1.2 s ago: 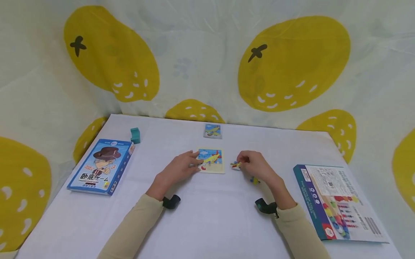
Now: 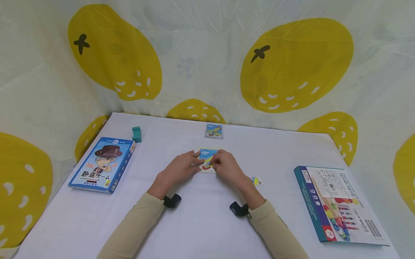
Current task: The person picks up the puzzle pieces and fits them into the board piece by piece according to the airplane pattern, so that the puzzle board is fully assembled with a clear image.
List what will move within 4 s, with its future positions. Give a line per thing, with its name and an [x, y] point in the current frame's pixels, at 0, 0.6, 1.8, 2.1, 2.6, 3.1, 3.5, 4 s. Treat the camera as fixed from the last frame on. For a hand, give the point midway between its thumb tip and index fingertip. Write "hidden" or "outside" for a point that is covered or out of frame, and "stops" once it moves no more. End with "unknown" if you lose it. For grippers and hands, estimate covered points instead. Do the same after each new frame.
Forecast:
blue and yellow puzzle piece: [256, 181] [256, 181] [256, 181] [256, 181] [252, 181] [233, 168] [221, 165] hidden
right hand: [216, 166] [220, 168] [260, 182] [261, 182] [258, 180] [240, 168] [227, 164] unknown

